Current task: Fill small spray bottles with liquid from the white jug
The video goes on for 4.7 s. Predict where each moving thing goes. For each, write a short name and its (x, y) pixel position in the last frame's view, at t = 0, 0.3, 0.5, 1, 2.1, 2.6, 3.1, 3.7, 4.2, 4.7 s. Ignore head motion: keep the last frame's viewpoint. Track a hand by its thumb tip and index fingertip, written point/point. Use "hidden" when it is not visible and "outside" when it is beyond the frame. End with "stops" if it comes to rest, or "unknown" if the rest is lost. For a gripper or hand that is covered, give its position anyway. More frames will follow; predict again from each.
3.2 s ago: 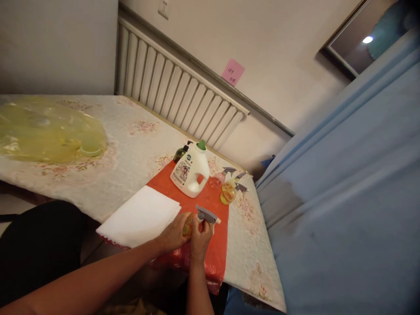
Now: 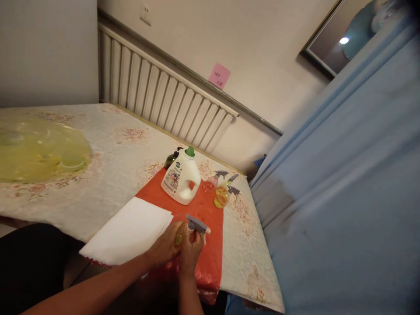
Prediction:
yellow spray bottle with grey trigger: (184, 233) (184, 233) (185, 234) (185, 236) (217, 210) (212, 194) stops
right hand: (188, 226)/(189, 222) (186, 228)/(191, 223) (181, 233)/(191, 225) (179, 239)/(193, 228) (214, 208)/(221, 206) (207, 190)/(214, 190) (208, 189)/(216, 189) (208, 190)/(218, 192) (208, 199)/(210, 197) (158, 221)/(156, 214)

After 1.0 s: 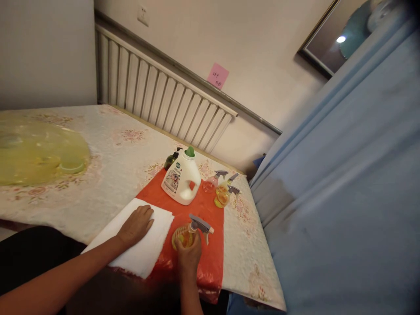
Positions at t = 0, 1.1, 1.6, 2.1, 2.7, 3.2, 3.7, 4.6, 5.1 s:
yellow spray bottle with grey trigger: (186, 236) (218, 210) (212, 194) stops
left hand: (151, 218)/(153, 217) (151, 218)/(153, 217) (150, 218)/(153, 215) (150, 219)/(153, 214) (150, 218)/(153, 215) (149, 218)/(153, 218) (146, 220)/(152, 220) (171, 162)/(167, 154) (175, 158)/(174, 157)
right hand: (180, 239)/(194, 228) (215, 207)/(222, 205) (207, 190)/(214, 189) (208, 189)/(216, 189) (208, 190)/(218, 192) (208, 199)/(211, 196) (159, 222)/(157, 214) (150, 227)/(148, 217) unknown

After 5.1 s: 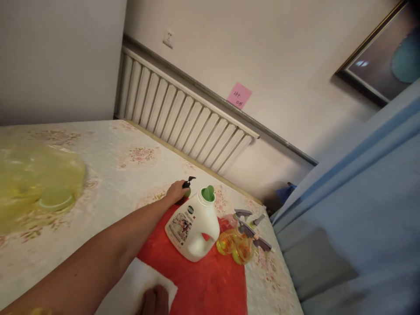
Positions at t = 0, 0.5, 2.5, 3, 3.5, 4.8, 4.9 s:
dark green bottle: (183, 192) hidden outside outside outside outside outside
black pump head with white tube: (188, 182) hidden outside outside outside outside outside

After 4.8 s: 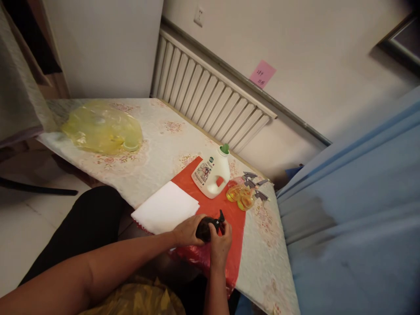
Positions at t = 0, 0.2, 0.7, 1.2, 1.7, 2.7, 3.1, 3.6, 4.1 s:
black pump head with white tube: (220, 221) (221, 221) (238, 221) (242, 223) (245, 226) (248, 232) (249, 233) (249, 235) (252, 241)
right hand: (212, 223)/(219, 219) (216, 223)/(220, 219) (235, 222)/(240, 221) (240, 224)/(244, 225) (242, 227)/(246, 227) (247, 233)/(250, 233) (248, 235)/(249, 235) (248, 235)/(250, 238) (251, 240)/(251, 244)

